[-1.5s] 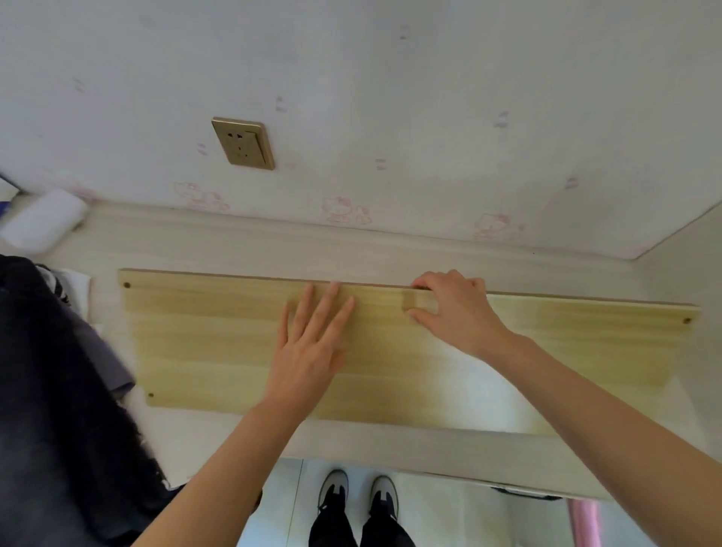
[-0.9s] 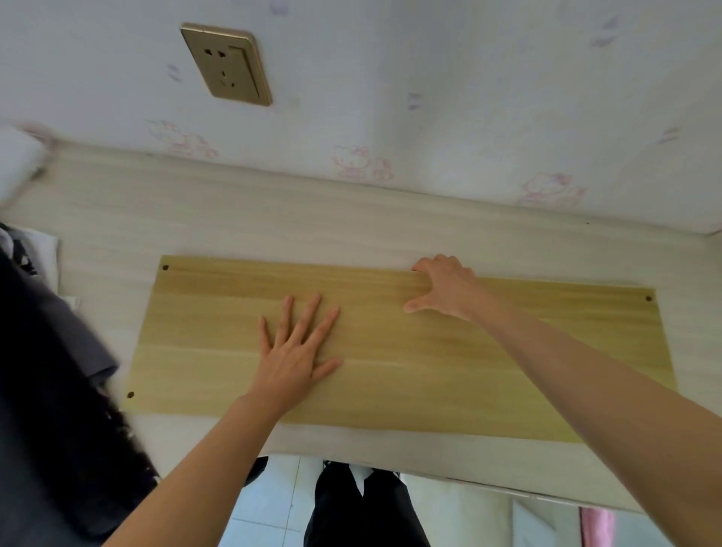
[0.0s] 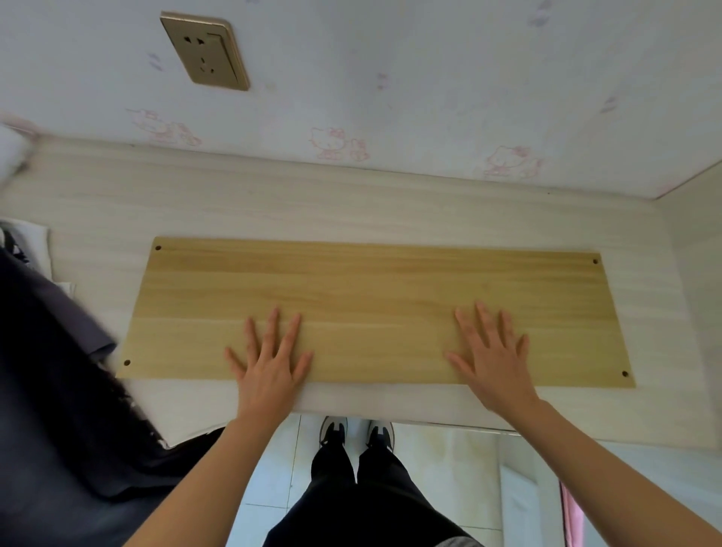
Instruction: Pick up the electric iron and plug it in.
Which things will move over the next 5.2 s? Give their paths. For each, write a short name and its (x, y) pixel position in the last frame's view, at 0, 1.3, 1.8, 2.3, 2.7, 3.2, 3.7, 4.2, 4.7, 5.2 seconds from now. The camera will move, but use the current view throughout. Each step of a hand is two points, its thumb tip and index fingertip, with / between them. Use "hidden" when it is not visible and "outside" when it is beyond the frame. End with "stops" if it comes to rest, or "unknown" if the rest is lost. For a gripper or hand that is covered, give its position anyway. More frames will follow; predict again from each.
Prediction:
long wooden board: (378, 314) (361, 323) (338, 334) (338, 334) (338, 334) (338, 334) hidden hidden hidden hidden
left hand: (311, 351)/(295, 314) (277, 355)/(265, 318) (295, 409)/(287, 368) (300, 514)/(316, 479) outside outside outside outside outside outside
right hand: (447, 349)/(461, 311) (419, 361)/(435, 320) (420, 423)/(434, 382) outside/(431, 531) outside outside outside outside outside outside

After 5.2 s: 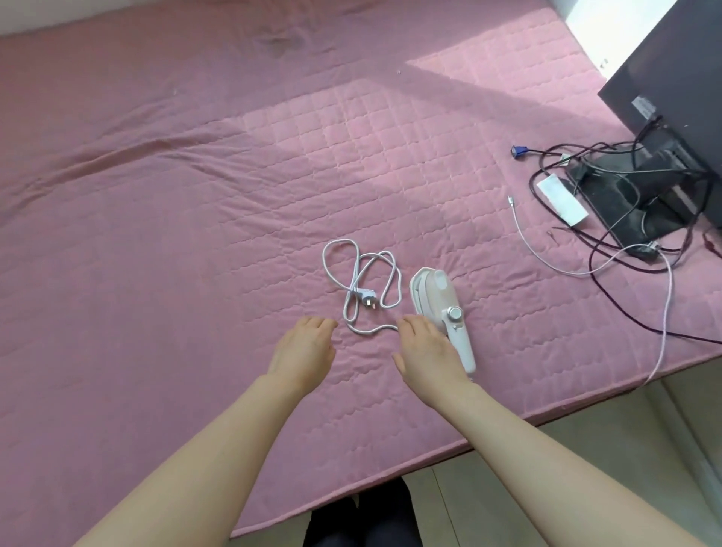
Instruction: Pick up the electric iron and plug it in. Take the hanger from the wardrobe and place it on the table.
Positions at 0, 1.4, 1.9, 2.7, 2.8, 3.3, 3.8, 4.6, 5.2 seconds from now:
small cream electric iron: (442, 310) (442, 310) (442, 310) (442, 310) (442, 310) (442, 310) (445, 306) (425, 314) (334, 319)
cream oval iron rest tray: (421, 299) (421, 299) (421, 299) (421, 299) (421, 299) (421, 299) (421, 299) (387, 312) (265, 340)
white power cord with plug: (363, 284) (360, 311) (363, 312) (360, 321) (359, 322) (382, 313) (401, 318) (361, 332) (224, 393)
left hand: (324, 339)/(331, 321) (335, 278)/(342, 294) (344, 285)/(341, 295) (377, 312)/(350, 300) (365, 315)/(349, 300) (391, 306)/(391, 298) (416, 310)/(416, 308) (374, 314)/(376, 315) (231, 353)/(230, 360)
right hand: (399, 361)/(404, 339) (403, 363)/(391, 350) (391, 322)/(398, 312) (377, 346)/(368, 319) (377, 349)/(373, 334) (446, 325)/(469, 300) (439, 333)/(456, 332) (440, 354)/(448, 349) (362, 385)/(371, 384)

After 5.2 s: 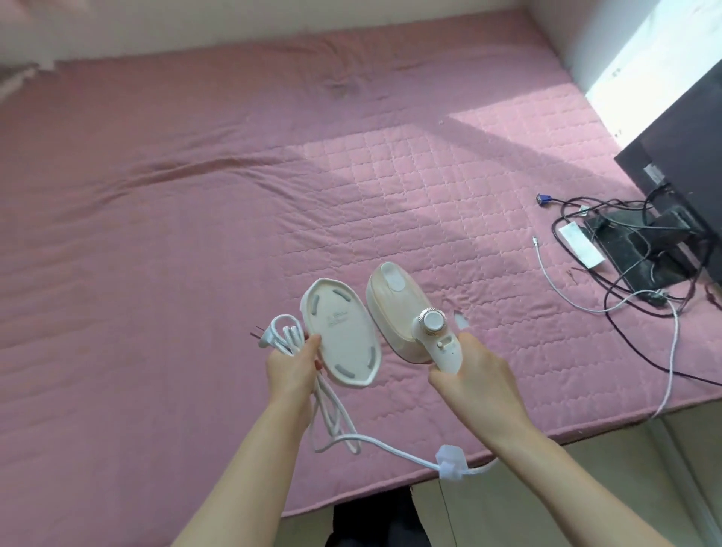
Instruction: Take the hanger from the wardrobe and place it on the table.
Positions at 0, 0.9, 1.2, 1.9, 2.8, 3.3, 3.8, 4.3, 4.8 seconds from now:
small cream electric iron: (412, 316) (229, 472) outside hidden hidden hidden hidden hidden hidden
cream oval iron rest tray: (341, 332) outside outside hidden hidden hidden hidden hidden hidden
white power cord with plug: (307, 372) outside outside hidden hidden hidden hidden hidden hidden
left hand: (318, 338)/(317, 344) outside outside unknown
right hand: (441, 367)/(451, 366) (329, 481)/(343, 485) outside unknown

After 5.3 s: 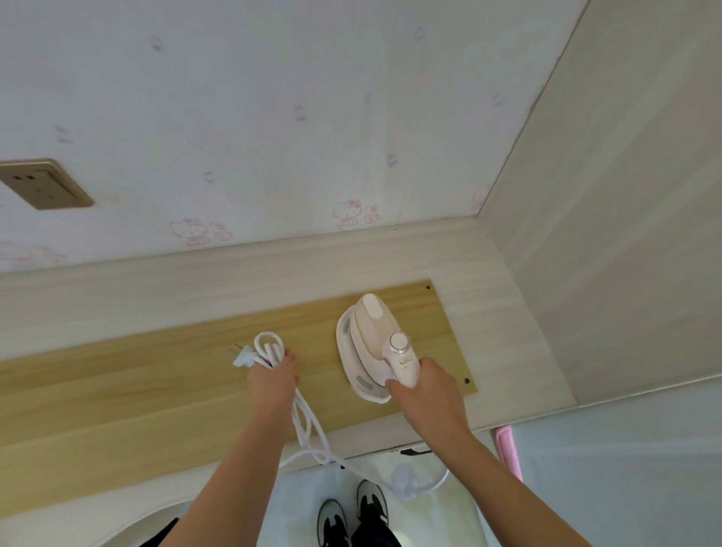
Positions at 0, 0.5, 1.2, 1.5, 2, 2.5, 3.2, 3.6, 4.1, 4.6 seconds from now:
white power cord with plug: (290, 389) (257, 383) (222, 363) (196, 353) (187, 346) (108, 375) (122, 357) (134, 339) (148, 324) (159, 311)
left hand: (295, 353)/(293, 355) (256, 339)/(256, 347) (185, 308)/(194, 319) (133, 299)/(147, 314) (18, 293)/(33, 279) outside/(4, 302) outside outside (14, 216)/(0, 195) (31, 218)/(17, 201)
right hand: (389, 377)/(408, 375) (367, 380)/(391, 385) (270, 383)/(277, 358) (207, 366)/(210, 378) (229, 345)/(231, 363) (206, 336)/(209, 349) (19, 256)/(11, 251) (18, 211)/(25, 206) (16, 210)/(30, 194) (29, 207)/(32, 199)

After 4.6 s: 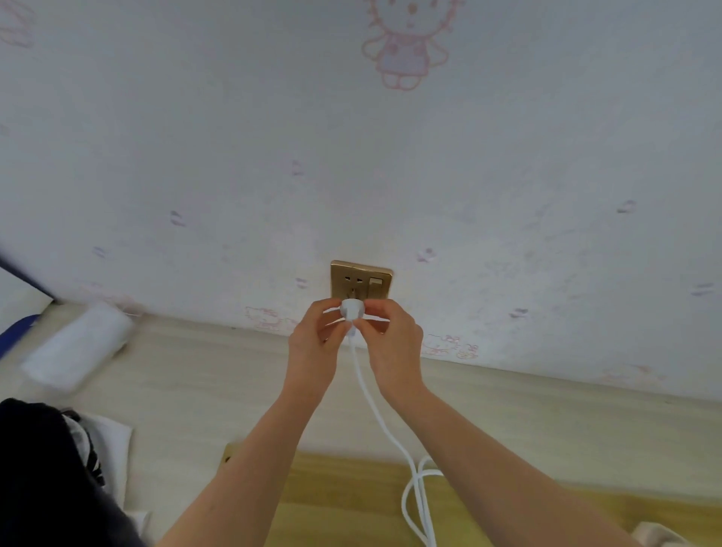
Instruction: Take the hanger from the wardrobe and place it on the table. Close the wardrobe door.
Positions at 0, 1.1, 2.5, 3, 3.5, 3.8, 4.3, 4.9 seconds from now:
white power cord with plug: (389, 429) (393, 424) (423, 479) stops
left hand: (348, 322)/(347, 304) (343, 311)/(344, 295) outside outside unknown
right hand: (356, 314)/(359, 304) (360, 305)/(355, 300) outside outside unknown

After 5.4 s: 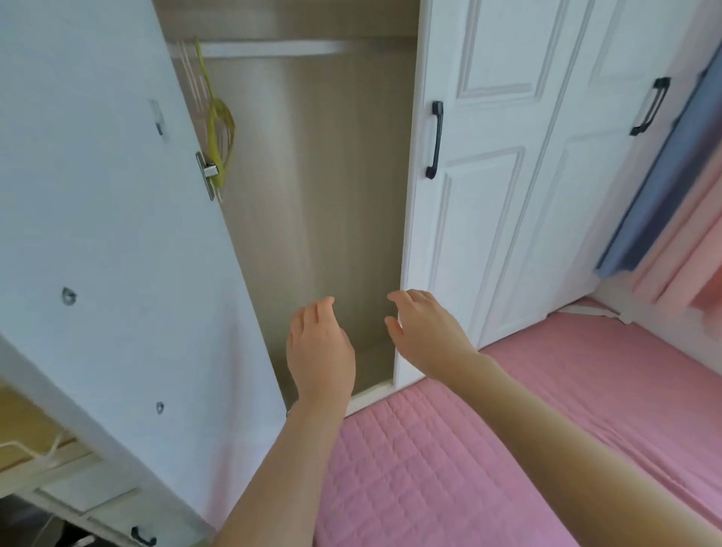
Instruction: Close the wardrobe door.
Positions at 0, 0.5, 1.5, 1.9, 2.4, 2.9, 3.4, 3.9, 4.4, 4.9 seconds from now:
bunch of thin pink hangers: (200, 107) (200, 107) (217, 120) (230, 126) (232, 128) (229, 129) (230, 123) (234, 106) (236, 98) (255, 140)
yellow-green plastic hanger: (220, 135) (220, 135) (220, 135) (241, 136) (246, 132) (246, 130) (248, 122) (267, 106) (276, 87) (307, 121)
single thin pink hanger: hidden (218, 131) (218, 131) (241, 143) (242, 143) (244, 133) (254, 133) (254, 112) (259, 75) (289, 121)
left hand: (331, 328)/(329, 304) (271, 207)/(266, 177) (210, 134)/(208, 138) (233, 144)/(232, 136) (241, 134)/(237, 137) (235, 134)/(233, 140) (235, 132)/(237, 132) (245, 119)/(249, 111) (253, 120)/(257, 110) (268, 150)/(267, 146)
right hand: (390, 310)/(392, 294) (343, 209)/(344, 211) (255, 109)/(261, 139) (250, 140)/(250, 147) (247, 135)/(251, 146) (249, 134)/(249, 144) (262, 130)/(260, 134) (275, 108)/(271, 118) (281, 97)/(281, 106) (315, 135)/(317, 133)

